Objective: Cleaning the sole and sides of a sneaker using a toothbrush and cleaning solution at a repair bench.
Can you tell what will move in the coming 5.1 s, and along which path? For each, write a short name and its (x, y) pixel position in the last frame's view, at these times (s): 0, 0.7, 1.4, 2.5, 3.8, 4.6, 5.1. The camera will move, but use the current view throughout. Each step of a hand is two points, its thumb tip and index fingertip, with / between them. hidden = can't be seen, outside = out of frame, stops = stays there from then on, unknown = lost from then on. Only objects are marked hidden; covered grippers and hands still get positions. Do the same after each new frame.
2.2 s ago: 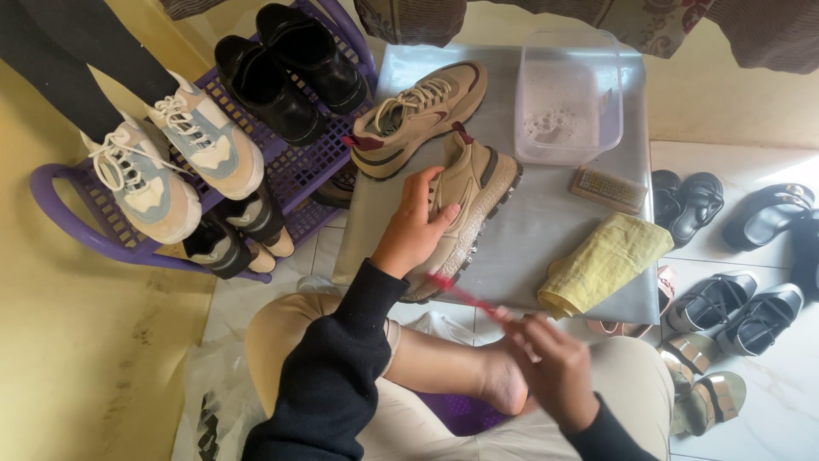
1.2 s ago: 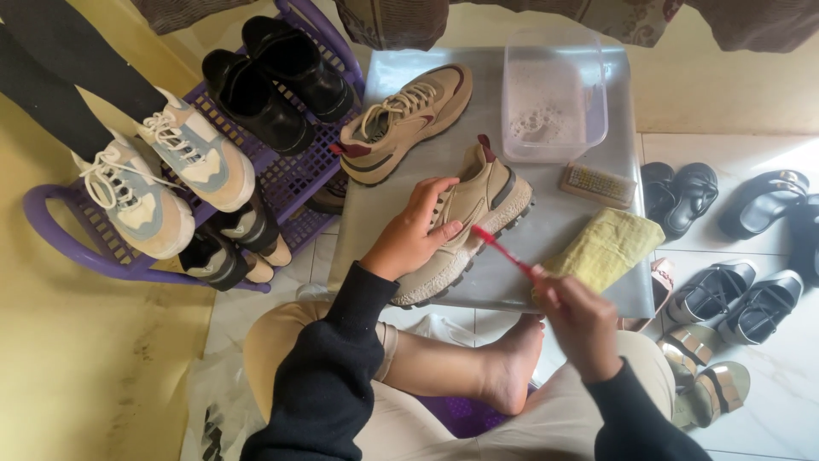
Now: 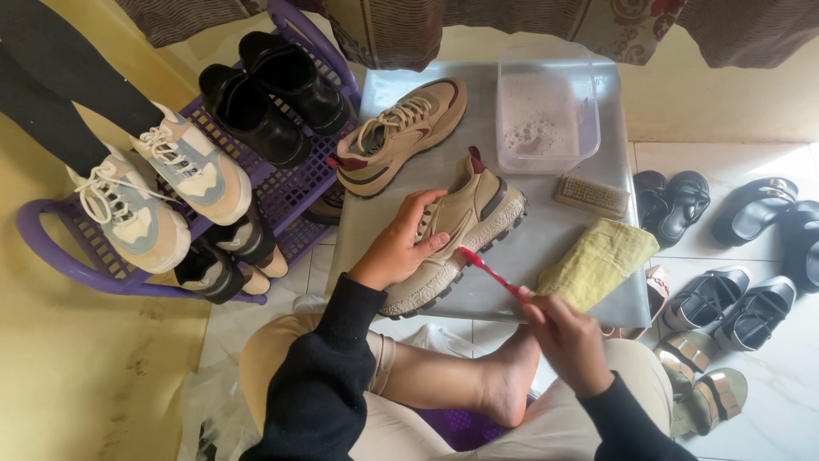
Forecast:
red toothbrush: (505, 283) (532, 252) (499, 266) (485, 299) (463, 328) (495, 288) (495, 282)
left hand: (450, 236)/(445, 191) (446, 233)/(440, 186) (437, 232)/(431, 189) (437, 232)/(432, 190) (433, 226)/(417, 188) (437, 232)/(424, 191) (431, 232)/(424, 190)
right hand: (524, 306)/(522, 303) (554, 279)/(551, 273) (526, 297)/(519, 283) (506, 325)/(505, 318) (492, 356)/(482, 335) (520, 319)/(518, 313) (516, 309)/(513, 297)

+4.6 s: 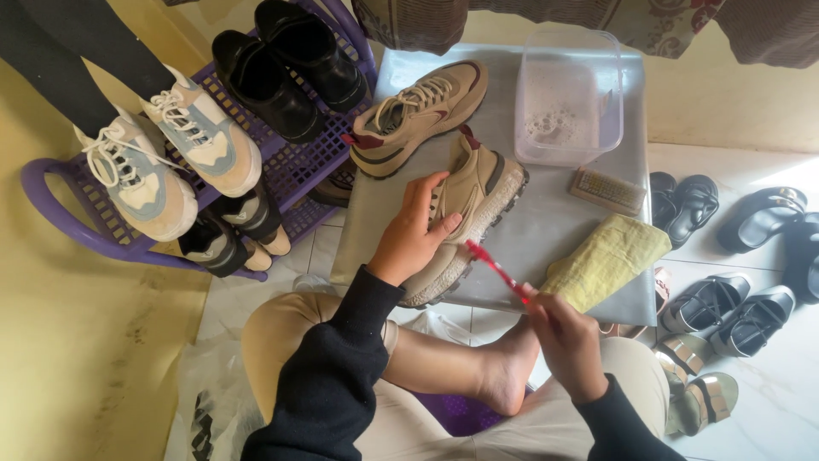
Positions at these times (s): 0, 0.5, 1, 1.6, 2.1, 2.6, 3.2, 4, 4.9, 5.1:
red toothbrush: (509, 280) (510, 274) (512, 270) (543, 230) (540, 237) (545, 233) (572, 218) (575, 217) (574, 214) (560, 235)
left hand: (455, 220)/(445, 176) (450, 219)/(445, 174) (456, 223)/(449, 175) (462, 220)/(455, 175) (462, 219)/(454, 173) (463, 222)/(456, 174) (468, 228)/(464, 180) stops
right hand: (533, 313)/(532, 306) (531, 303)/(528, 290) (533, 291)/(527, 290) (564, 262)/(560, 239) (555, 263)/(546, 248) (562, 257)/(558, 248) (588, 243)/(583, 230) (597, 241)/(593, 229) (593, 242)/(590, 227) (584, 259)/(582, 248)

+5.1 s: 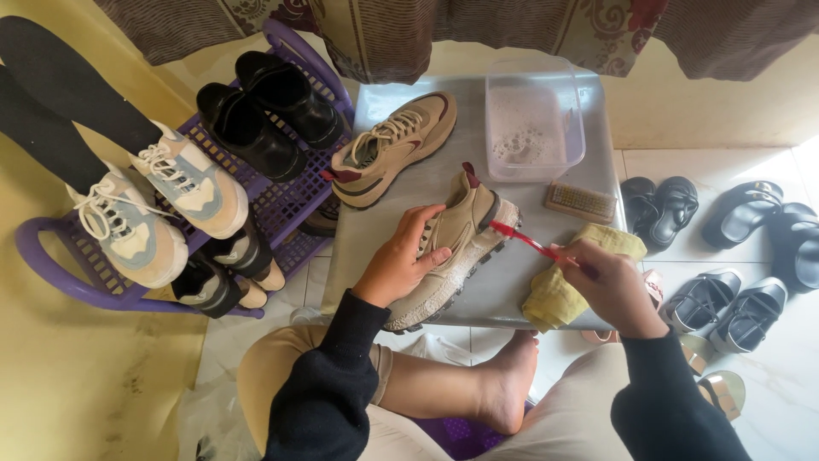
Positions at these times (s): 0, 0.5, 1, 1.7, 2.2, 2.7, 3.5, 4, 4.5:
red toothbrush: (540, 247) (533, 238) (505, 278) (501, 277) (470, 319) (485, 313) (472, 330) (491, 307) (480, 322)
left hand: (451, 249)/(443, 204) (446, 243)/(435, 199) (446, 244)/(435, 199) (437, 244)/(426, 201) (434, 239)/(418, 201) stops
right hand: (564, 269)/(562, 258) (551, 265)/(546, 253) (516, 295)/(512, 290) (521, 306)/(517, 292) (491, 345)/(486, 331) (505, 338)/(500, 321) (496, 359)/(490, 342) (509, 332)/(510, 329) (503, 347)/(499, 340)

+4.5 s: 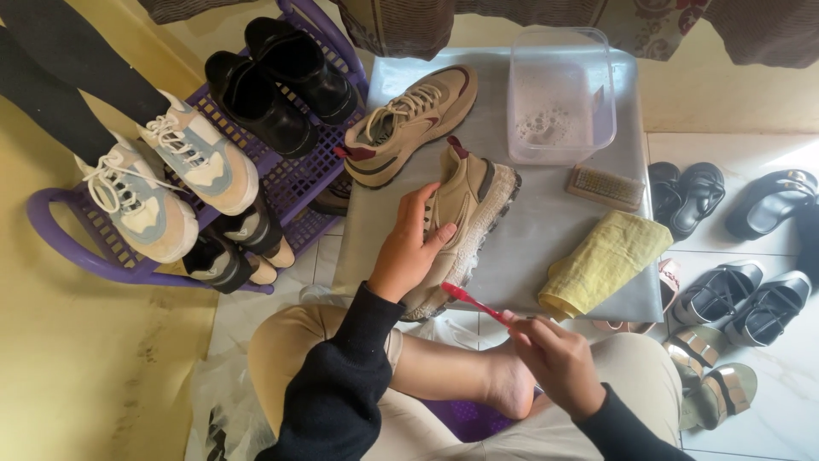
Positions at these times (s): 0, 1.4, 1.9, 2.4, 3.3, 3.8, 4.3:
red toothbrush: (493, 312) (541, 245) (525, 260) (547, 227) (547, 227) (543, 235) (551, 228)
right hand: (516, 339)/(512, 331) (565, 272)/(557, 266) (543, 280)/(538, 273) (572, 256)/(564, 247) (568, 255)/(563, 245) (563, 260)/(560, 249) (570, 259)/(573, 248)

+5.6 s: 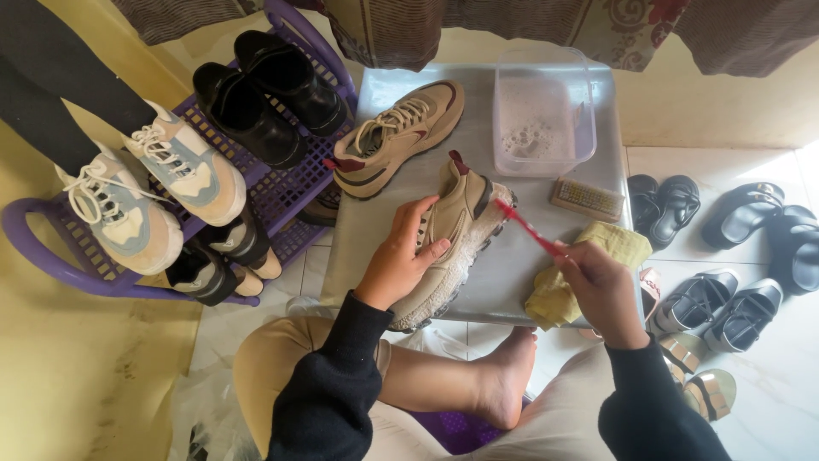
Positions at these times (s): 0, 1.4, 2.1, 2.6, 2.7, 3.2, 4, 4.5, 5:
red toothbrush: (537, 237) (551, 211) (539, 228) (530, 234) (511, 255) (510, 258) (511, 264) (523, 252) (537, 227)
right hand: (562, 263)/(557, 259) (573, 240)/(569, 223) (560, 257)/(558, 245) (549, 261)/(547, 250) (531, 279)/(528, 268) (534, 280)/(530, 275) (531, 281)/(526, 271) (543, 272)/(538, 262) (559, 253)/(557, 240)

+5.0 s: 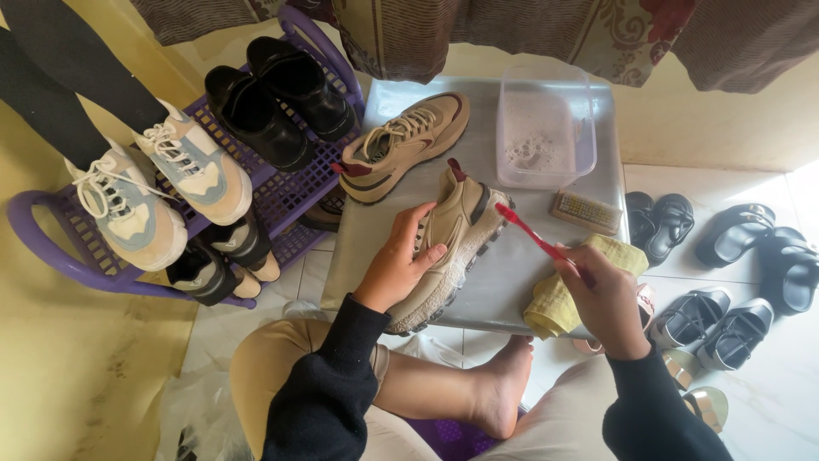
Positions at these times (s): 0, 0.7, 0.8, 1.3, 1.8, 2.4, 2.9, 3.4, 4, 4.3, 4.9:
red toothbrush: (539, 239) (516, 268) (527, 253) (494, 304) (495, 309) (491, 323) (478, 340) (483, 336) (489, 330) (496, 319) (494, 322)
right hand: (560, 266)/(558, 253) (541, 288)/(538, 281) (552, 277)/(548, 266) (520, 319)/(513, 311) (515, 332)/(514, 327) (514, 345)/(516, 342) (507, 364)/(508, 360) (512, 359)/(512, 356) (515, 356)/(514, 345) (518, 349)/(523, 341) (517, 343)/(523, 345)

